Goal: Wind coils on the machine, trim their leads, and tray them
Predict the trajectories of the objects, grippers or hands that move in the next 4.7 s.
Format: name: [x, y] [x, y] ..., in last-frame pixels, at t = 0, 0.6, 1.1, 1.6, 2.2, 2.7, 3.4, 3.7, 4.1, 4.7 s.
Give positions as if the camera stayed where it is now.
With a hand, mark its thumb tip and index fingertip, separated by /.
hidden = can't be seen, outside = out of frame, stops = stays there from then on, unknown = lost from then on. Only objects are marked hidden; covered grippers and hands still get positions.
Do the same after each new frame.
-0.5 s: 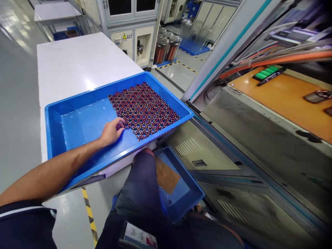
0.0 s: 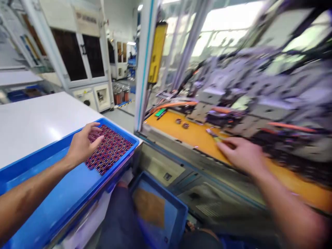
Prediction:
copper-wound ring coil: [178, 122] [175, 114] [155, 122] [173, 196] [187, 220] [189, 235] [193, 242] [195, 247] outside outside
green and black wire cutters: [218, 138] [222, 132] [216, 135] [217, 142] stops
left hand: [104, 136]/[101, 124] [184, 114]/[181, 110] [166, 123]/[157, 111] [179, 209]/[174, 176] [195, 237]/[189, 193] outside/[195, 206] outside/[212, 243] outside/[215, 248] outside outside
right hand: [218, 142]/[222, 143] [218, 136]/[223, 137] [212, 137]/[215, 136] [233, 168]/[228, 150] outside outside outside [216, 247]/outside outside outside

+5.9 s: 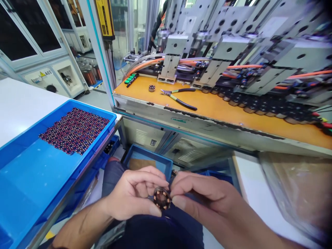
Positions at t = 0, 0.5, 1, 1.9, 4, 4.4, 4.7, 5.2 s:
copper-wound ring coil: [162, 199] [157, 202] [158, 207] [163, 190] [154, 194] [152, 178] [155, 182] [163, 189]
left hand: [163, 221]/[168, 186] [163, 236]/[165, 195] [157, 235]/[165, 198] [164, 206]/[167, 184] [141, 206]/[153, 184] [153, 200]/[152, 179] [144, 190]/[149, 172] [156, 181]/[167, 188]
right hand: [170, 196]/[175, 212] [176, 217]/[179, 222] [175, 212]/[168, 207] [176, 188]/[173, 195] unknown

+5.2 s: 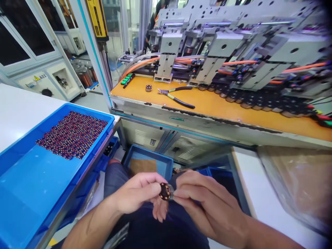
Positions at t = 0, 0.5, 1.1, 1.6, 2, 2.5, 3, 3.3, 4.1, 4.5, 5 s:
copper-wound ring coil: [165, 192] [160, 179] [160, 179] [174, 180] [167, 187] [167, 185] [164, 185] [163, 179] [148, 166] [143, 164] [147, 165]
green and black wire cutters: [175, 95] [175, 95] [175, 95] [175, 95] [175, 95] [175, 95] [175, 95] [175, 95] [176, 100] [194, 142] [180, 202]
left hand: [158, 183]/[169, 190] [162, 193]/[150, 180] [162, 194]/[157, 179] [147, 161]/[148, 155] [179, 202]/[176, 178] [169, 194]/[171, 182] [163, 193]/[173, 184] [160, 190]/[170, 186] [149, 176]/[153, 172] [145, 174]/[147, 169] [148, 173]/[150, 168]
right hand: [182, 193]/[175, 198] [175, 172]/[175, 183] [164, 189]/[169, 196] [173, 181]/[171, 174] [175, 191]/[171, 186] [178, 191]/[175, 196] [195, 194]/[177, 190] [174, 175]/[182, 193] [178, 108]/[181, 100] [200, 149]/[186, 139] [180, 224]/[171, 191]

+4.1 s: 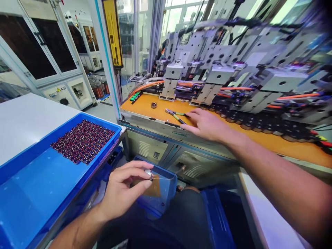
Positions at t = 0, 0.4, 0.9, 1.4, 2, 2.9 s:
copper-wound ring coil: [149, 174] [145, 172] [148, 174] [149, 177] [151, 178] [149, 184]
green and black wire cutters: [179, 117] [194, 157] [179, 215] [170, 207] [170, 204] [173, 210]
left hand: [149, 183]/[153, 179] [146, 181]/[148, 177] [149, 181]/[150, 176] [149, 186]/[152, 180] [151, 187]/[153, 183] [147, 193]/[145, 178]
right hand: [180, 125]/[184, 117] [198, 164]/[186, 154] [177, 237]/[170, 203] [170, 231]/[162, 193] [169, 217]/[158, 197] [183, 238]/[168, 198]

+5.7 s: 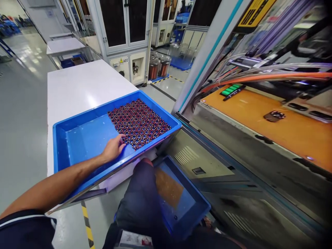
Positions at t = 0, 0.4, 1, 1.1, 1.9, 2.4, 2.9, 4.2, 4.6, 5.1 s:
copper-wound ring coil: [274, 116] [274, 116] [274, 116] [278, 106] outside outside outside outside outside outside
left hand: [125, 145]/[127, 138] [128, 142]/[128, 131] [309, 91]/[300, 86] [320, 93]/[309, 88] unknown

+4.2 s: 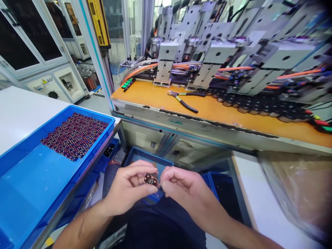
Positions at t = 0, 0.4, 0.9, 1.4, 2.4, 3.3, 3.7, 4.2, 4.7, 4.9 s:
copper-wound ring coil: [151, 181] [154, 183] [153, 185] [159, 201] [153, 196] [150, 202] [149, 202] [149, 205] [147, 205] [145, 202]
left hand: [159, 193]/[159, 174] [157, 199]/[157, 175] [155, 200]/[157, 178] [157, 220]/[164, 192] [155, 217]/[156, 190] [147, 239]/[151, 192] [148, 242]/[153, 192] [147, 247]/[152, 201] [139, 245]/[150, 197] [138, 243]/[149, 195]
right hand: [156, 181]/[163, 192] [159, 182]/[167, 195] [159, 188]/[170, 199] [153, 182]/[147, 176] [159, 194]/[163, 198] [156, 198]/[161, 207] [155, 200]/[163, 213] [163, 213]/[167, 223] [158, 209]/[146, 208] [154, 202]/[151, 203]

